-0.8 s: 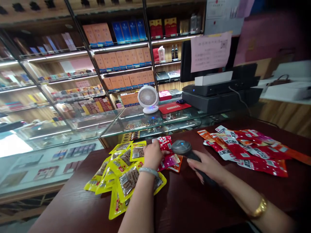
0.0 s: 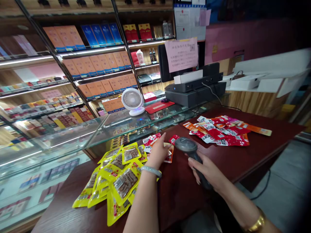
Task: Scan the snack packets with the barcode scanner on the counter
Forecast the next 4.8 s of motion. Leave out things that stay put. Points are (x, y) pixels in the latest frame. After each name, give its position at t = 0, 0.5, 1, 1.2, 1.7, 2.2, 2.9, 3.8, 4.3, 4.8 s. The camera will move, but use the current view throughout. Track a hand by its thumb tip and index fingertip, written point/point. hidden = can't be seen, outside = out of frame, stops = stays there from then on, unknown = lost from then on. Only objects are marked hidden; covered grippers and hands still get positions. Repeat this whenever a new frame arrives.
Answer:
gray handheld barcode scanner: (190, 151) (188, 154) (190, 153) (193, 150) (195, 151) (193, 152) (198, 148) (193, 147) (185, 155) (191, 160)
red snack packet: (173, 140) (185, 143) hidden hidden hidden hidden hidden hidden hidden hidden
magenta snack packet: (163, 151) (163, 148) (170, 144) (182, 143) (221, 133) stops
orange snack packet: hidden hidden hidden (160, 147) (160, 147) (171, 146) (174, 140) (197, 136) stops
orange snack packet: hidden hidden hidden (160, 153) (160, 153) (160, 153) (160, 153) (160, 153) (160, 153) (170, 141)
left hand: (169, 146)/(166, 136) (160, 153)/(155, 149) (167, 148)/(162, 145) (177, 148)/(173, 137) (184, 154)/(180, 146) (172, 151)/(164, 148) (172, 144)/(167, 141) (194, 158)/(195, 149) (158, 157)/(158, 153) (164, 138)/(163, 140)
right hand: (189, 158)/(187, 156) (186, 163)/(187, 164) (189, 160)/(188, 162) (191, 158)/(191, 161) (194, 158)/(194, 162) (192, 160)/(192, 162) (196, 155)/(196, 159) (193, 154)/(191, 156) (185, 163)/(186, 165) (192, 170)/(192, 171)

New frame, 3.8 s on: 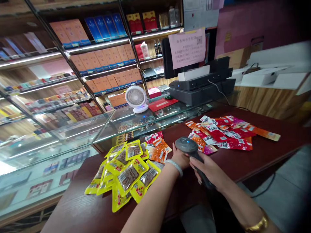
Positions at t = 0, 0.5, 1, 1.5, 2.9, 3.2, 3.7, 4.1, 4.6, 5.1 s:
gray handheld barcode scanner: (191, 150) (183, 157) (188, 163) (192, 158) (194, 156) (197, 154) (192, 152) (179, 145) (182, 141) (193, 137)
orange snack packet: (159, 154) (159, 154) (167, 146) (176, 141) (184, 139) (184, 139) (184, 139) hidden hidden hidden
orange snack packet: hidden hidden hidden hidden (169, 147) (173, 138) (192, 137) (192, 137) (192, 137) hidden
red snack packet: hidden hidden hidden hidden hidden (156, 137) (156, 137) (157, 140) (164, 141) (185, 140)
left hand: (193, 159)/(195, 149) (158, 156)/(159, 151) (165, 138)/(164, 140) (174, 136)/(173, 137) (166, 144)/(160, 141) (174, 137)/(168, 136) (161, 141)/(155, 139) (160, 147)/(151, 141) (167, 148)/(158, 142) (183, 138)/(181, 135)
right hand: (190, 158)/(189, 158) (182, 166)/(183, 167) (188, 173)/(189, 173) (191, 166)/(191, 167) (194, 163)/(192, 165) (197, 160)/(196, 162) (192, 158)/(191, 160) (177, 148)/(178, 152) (181, 143)/(180, 147) (191, 140)/(190, 144)

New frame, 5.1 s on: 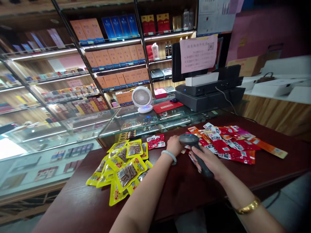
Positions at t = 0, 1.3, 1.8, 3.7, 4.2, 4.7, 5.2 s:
gray handheld barcode scanner: (193, 144) (188, 148) (190, 148) (192, 152) (204, 147) (200, 147) (156, 144)
red snack packet: (158, 140) (171, 146) (187, 139) hidden hidden hidden hidden
red snack packet: (152, 142) (152, 142) (152, 142) (177, 140) (188, 134) (183, 136) (183, 136)
left hand: (184, 143)/(183, 140) (171, 151)/(164, 147) (181, 145)/(178, 143) (183, 151)/(176, 137) (199, 155)/(191, 135) (197, 158)/(189, 134) (139, 147)/(131, 145)
right hand: (191, 147)/(190, 150) (187, 151)/(187, 155) (188, 151)/(189, 155) (193, 153)/(190, 158) (205, 148)/(201, 152) (199, 148)/(197, 153) (155, 145)/(158, 149)

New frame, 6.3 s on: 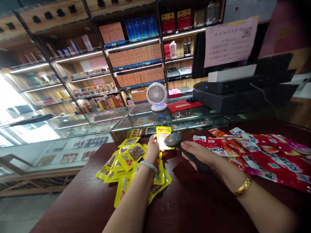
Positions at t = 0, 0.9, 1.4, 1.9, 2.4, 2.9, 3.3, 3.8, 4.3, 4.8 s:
gray handheld barcode scanner: (179, 144) (180, 145) (182, 142) (183, 141) (182, 142) (182, 144) (176, 151) (179, 147) (181, 145) (180, 147)
yellow snack packet: (165, 138) (176, 151) (176, 151) (176, 151) (176, 151) (176, 151) (176, 151) hidden hidden hidden
yellow snack packet: (157, 151) (157, 151) (159, 144) (170, 149) (178, 165) stops
yellow snack packet: hidden (157, 175) (157, 175) (157, 175) (159, 177) (159, 148) (161, 145) (160, 141) (180, 154) (178, 156)
left hand: (160, 140)/(159, 135) (159, 151)/(150, 149) (158, 143)/(152, 141) (168, 145)/(163, 141) (161, 172)/(159, 166) (155, 141)/(154, 141) (157, 140)/(156, 137) (155, 139)/(153, 134) (176, 159)/(175, 151) (167, 162)/(165, 161)
right hand: (181, 142)/(184, 152) (180, 144)/(184, 152) (184, 140)/(188, 151) (185, 140)/(188, 149) (184, 141)/(187, 150) (183, 143)/(187, 152) (177, 151)/(180, 157) (181, 146)/(185, 154) (183, 144)/(188, 153) (182, 147)/(186, 155)

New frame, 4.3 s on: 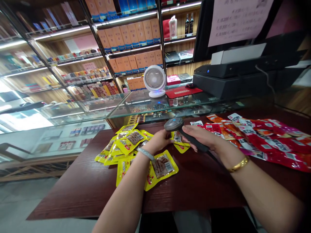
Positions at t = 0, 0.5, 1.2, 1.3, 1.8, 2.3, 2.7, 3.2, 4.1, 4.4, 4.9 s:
gray handheld barcode scanner: (180, 128) (179, 131) (178, 132) (177, 132) (177, 132) (181, 127) (180, 129) (168, 138) (173, 150) (188, 152) (207, 158)
yellow snack packet: (161, 168) (160, 164) (154, 141) (154, 140) (156, 141) (172, 135) (178, 140) (187, 131) stops
yellow snack packet: hidden hidden hidden hidden hidden (131, 141) (131, 141) (131, 141) (145, 141) (161, 144) (196, 155)
left hand: (173, 143)/(172, 135) (165, 146)/(163, 145) (151, 126)/(148, 128) (151, 126)/(148, 128) (152, 126)/(149, 129) (163, 124)/(160, 126) (176, 132)/(174, 125) (153, 125)/(151, 119) (146, 143)/(140, 135) (159, 141)/(154, 134) (190, 154)/(193, 145)
right hand: (182, 127)/(186, 137) (181, 130)/(184, 138) (179, 132)/(181, 140) (179, 132)/(181, 140) (179, 132)/(182, 140) (184, 126)/(188, 136) (183, 128)/(185, 136) (170, 137)/(171, 145) (173, 153)/(172, 159) (189, 157)/(188, 165) (209, 161)/(208, 170)

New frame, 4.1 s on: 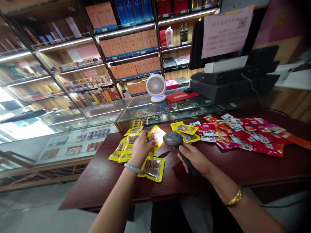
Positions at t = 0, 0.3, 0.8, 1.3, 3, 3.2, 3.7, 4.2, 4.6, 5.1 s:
gray handheld barcode scanner: (178, 144) (189, 145) (205, 149) (191, 164) (198, 156) (197, 156) (193, 158) (192, 159) (186, 161) (186, 160)
yellow snack packet: (155, 139) (167, 141) (194, 147) (210, 149) stops
yellow snack packet: (151, 168) (151, 168) (151, 168) (155, 169) (183, 137) stops
yellow snack packet: hidden hidden (151, 142) (151, 142) (151, 142) (151, 142) (154, 141) (160, 143) (166, 144) (170, 132)
left hand: (154, 141)/(148, 135) (165, 139)/(160, 134) (191, 149)/(193, 142) (154, 166)/(154, 156) (180, 141)/(181, 136) (171, 144)/(169, 134) (152, 144)/(147, 140) unknown
right hand: (179, 146)/(177, 152) (191, 148)/(190, 155) (205, 151)/(206, 159) (194, 167)/(194, 174) (200, 160)/(199, 166) (200, 159)/(201, 168) (196, 161)/(197, 169) (195, 162)/(195, 169) (189, 164)/(190, 172) (189, 162)/(189, 170)

